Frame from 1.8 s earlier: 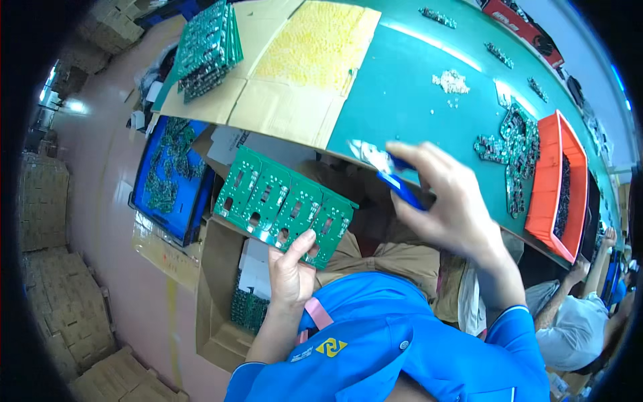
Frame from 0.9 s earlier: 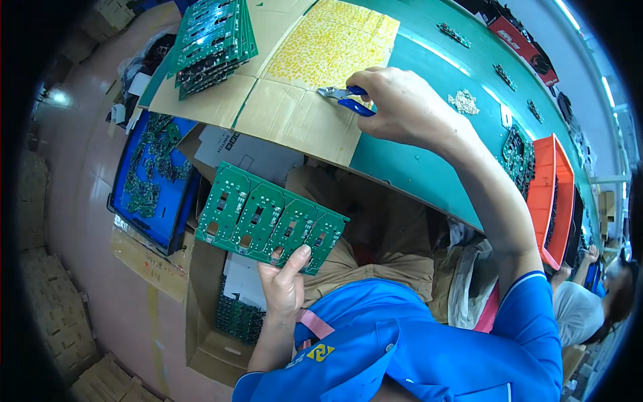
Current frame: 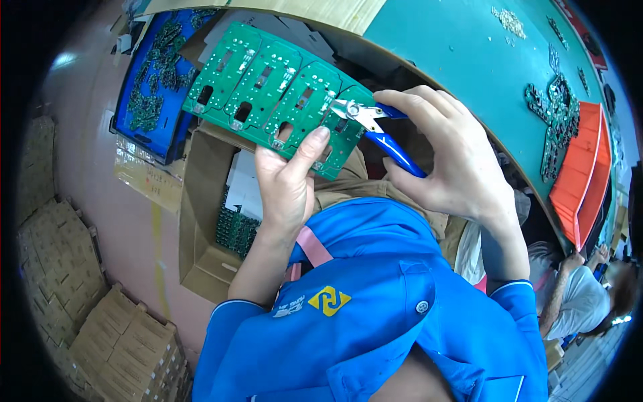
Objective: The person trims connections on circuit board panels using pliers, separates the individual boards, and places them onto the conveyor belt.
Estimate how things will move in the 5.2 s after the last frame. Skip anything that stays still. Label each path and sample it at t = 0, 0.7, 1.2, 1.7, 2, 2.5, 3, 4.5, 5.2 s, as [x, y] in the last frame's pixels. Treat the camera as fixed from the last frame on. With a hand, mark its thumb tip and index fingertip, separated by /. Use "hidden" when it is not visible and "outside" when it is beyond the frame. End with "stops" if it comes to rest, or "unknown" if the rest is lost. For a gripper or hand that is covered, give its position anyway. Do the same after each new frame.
blue-handled cutting pliers: [376, 125] [364, 130] [365, 132] [367, 130] [369, 132] [377, 109] outside outside outside
green circuit board panel: [278, 98] [285, 97] [286, 97] [288, 94] [290, 96] [278, 92] [275, 102] [269, 101] [267, 105]
left hand: [325, 132]/[307, 102] [344, 141]/[329, 110] [345, 147]/[324, 107] [347, 138]/[335, 108] [348, 139]/[333, 110] [336, 133]/[319, 101] [317, 141]/[301, 111] [308, 137]/[288, 108] [305, 142]/[286, 113]
right hand: [399, 158]/[388, 101] [387, 160]/[379, 108] [388, 161]/[379, 113] [391, 157]/[382, 109] [394, 160]/[383, 115] [395, 145]/[387, 88] [406, 6]/outside [423, 9]/outside outside

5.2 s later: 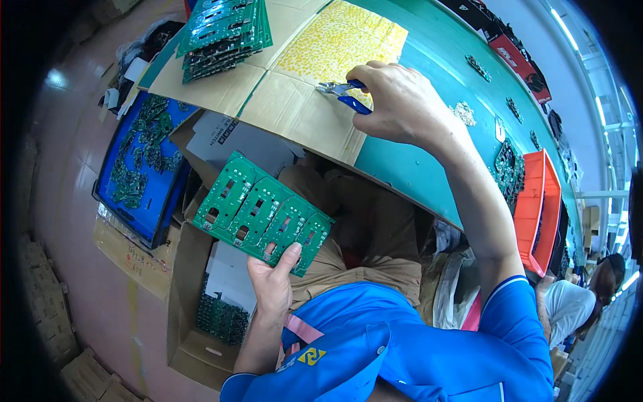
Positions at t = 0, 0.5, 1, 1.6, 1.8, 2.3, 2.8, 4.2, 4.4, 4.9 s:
blue-handled cutting pliers: [344, 92] [344, 92] [383, 226] [330, 223] [329, 220] [330, 221] [335, 219] [384, 142] [380, 104] [372, 97]
green circuit board panel: [263, 214] [262, 212] [263, 208] [290, 214] [291, 211] [291, 211] [290, 210] [282, 214] [281, 212] [270, 210]
left hand: [298, 248]/[280, 222] [297, 247]/[278, 219] [301, 237]/[278, 204] [332, 252]/[308, 224] [333, 250]/[310, 222] [333, 249]/[313, 224] [333, 247]/[312, 221] [316, 251]/[287, 215] [314, 247]/[273, 209] [303, 246]/[262, 210]
right hand: [369, 113]/[360, 83] [367, 111]/[358, 84] [413, 244]/[390, 196] [345, 251]/[340, 205] [344, 247]/[340, 201] [352, 242]/[342, 205] [351, 243]/[347, 203] [398, 165]/[395, 129] [398, 125]/[391, 96] [394, 113]/[384, 88]

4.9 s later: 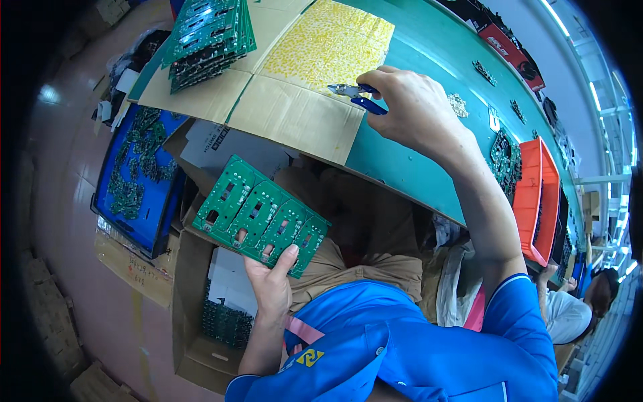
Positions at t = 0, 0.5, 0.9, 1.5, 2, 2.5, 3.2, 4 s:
blue-handled cutting pliers: [357, 94] [353, 96] [377, 137] [316, 211] [320, 206] [323, 206] [324, 207] [353, 148]
green circuit board panel: [261, 215] [261, 214] [266, 216] [295, 225] stops
left hand: [296, 250]/[253, 215] [294, 248]/[253, 217] [291, 242]/[268, 213] [321, 255]/[301, 221] [323, 253]/[302, 220] [324, 255]/[308, 222] [325, 249]/[304, 217] [313, 252]/[295, 219]
right hand: [380, 109]/[368, 85] [379, 110]/[367, 89] [392, 165]/[382, 124] [335, 239]/[324, 193] [339, 232]/[329, 189] [344, 229]/[332, 194] [343, 226]/[331, 190] [371, 171]/[364, 134]

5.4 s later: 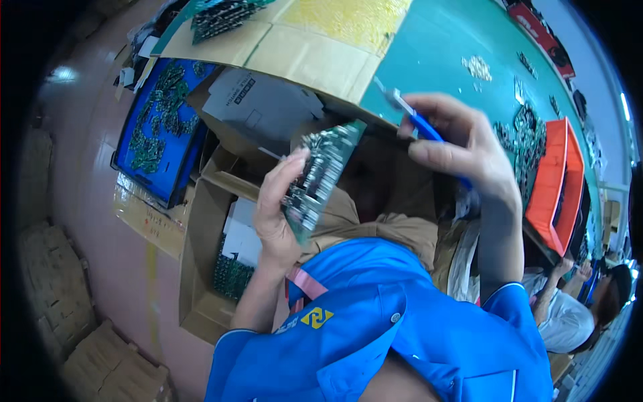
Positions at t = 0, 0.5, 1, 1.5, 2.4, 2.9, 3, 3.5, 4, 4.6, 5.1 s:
blue-handled cutting pliers: [414, 117] [452, 213] [447, 209] [456, 208] [470, 286] [489, 241] [472, 226] [450, 216] [480, 200] [503, 148] [482, 166]
green circuit board panel: [320, 179] [382, 200] [380, 189] [401, 162] [383, 172] [405, 197] [412, 210] [411, 208] [443, 132] [531, 59] [464, 64]
small green circuit board: hidden hidden hidden hidden hidden hidden hidden hidden hidden [506, 51] [507, 16]
small green circuit board: hidden hidden hidden hidden hidden hidden hidden hidden hidden [413, 76] [457, 12]
left hand: [315, 190]/[300, 161] [379, 232]/[397, 225] [373, 220]/[395, 217] [328, 153]/[270, 90] [365, 185]/[378, 154] [386, 209]/[405, 188] [383, 206]/[400, 186] [385, 194]/[396, 183] [376, 146]/[370, 120] [431, 26]/[420, 30] [482, 12]/[477, 8]
right hand: [413, 151]/[400, 108] [455, 234]/[428, 200] [452, 230]/[424, 198] [455, 233]/[435, 193] [465, 303]/[466, 279] [482, 261]/[497, 231] [472, 247]/[485, 215] [460, 232]/[459, 200] [477, 225]/[472, 190] [491, 157]/[507, 137] [470, 174]/[492, 147]

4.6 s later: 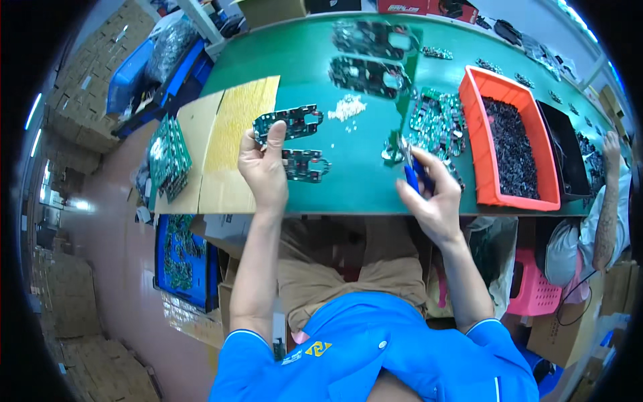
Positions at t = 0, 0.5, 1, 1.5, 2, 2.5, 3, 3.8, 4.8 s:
blue-handled cutting pliers: [410, 166] [398, 196] [394, 207] [388, 208] [392, 205] [394, 196] [376, 193] [391, 205] [349, 191]
green circuit board panel: [378, 62] [333, 123] [304, 165] [298, 170] [317, 161] [331, 135] [307, 121] hidden hidden
small green circuit board: [288, 123] [367, 27] [386, 39] [379, 41] stops
small green circuit board: [299, 165] [336, 61] [347, 67] [289, 60] [297, 57] [293, 58] [311, 52] stops
small green circuit board: hidden hidden hidden hidden hidden hidden hidden [332, 175] [222, 77]
small green circuit board: hidden hidden hidden hidden hidden hidden hidden [329, 237] [227, 107]
left hand: [277, 125]/[275, 133] [352, 43]/[350, 41] [367, 59]/[371, 47] [297, 41]/[290, 31] [301, 58]/[283, 49] [285, 57]/[297, 44] [276, 107]/[288, 107] [299, 192]/[298, 193] [223, 73]/[229, 75]
right hand: [401, 183]/[409, 152] [392, 210]/[400, 173] [388, 221]/[397, 177] [386, 221]/[394, 180] [389, 218]/[395, 178] [389, 210]/[397, 171] [381, 216]/[375, 180] [393, 222]/[402, 193] [353, 207]/[351, 170]

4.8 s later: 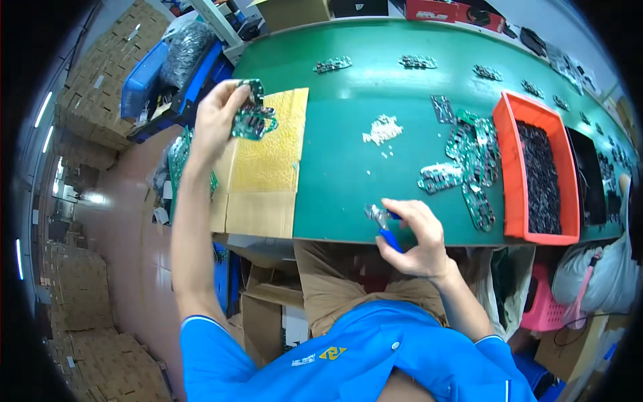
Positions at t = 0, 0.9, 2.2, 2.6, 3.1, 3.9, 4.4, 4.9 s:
blue-handled cutting pliers: [383, 223] [373, 238] [376, 241] [376, 241] [378, 243] [388, 220] [396, 225] [367, 258]
green circuit board panel: [180, 164] [180, 164] [180, 164] [180, 164] [180, 164] [179, 141] [346, 248] [310, 277]
small green circuit board: [247, 95] [288, 69] [288, 72] [288, 72] [288, 72] [288, 72] hidden hidden
small green circuit board: [252, 123] [279, 86] [239, 89] [246, 81] [244, 85] [241, 86] hidden hidden
left hand: [246, 87]/[252, 88] [290, 73]/[289, 64] [234, 71]/[229, 72] [253, 83]/[241, 82] [237, 86]/[244, 74] [193, 153]/[153, 125] [335, 289]/[359, 228] [328, 292]/[322, 270]
right hand: [385, 237]/[387, 204] [377, 252]/[374, 211] [380, 252]/[377, 217] [380, 253]/[377, 216] [381, 253]/[379, 217] [385, 236]/[386, 202] [382, 241]/[373, 212] [355, 273]/[348, 247]

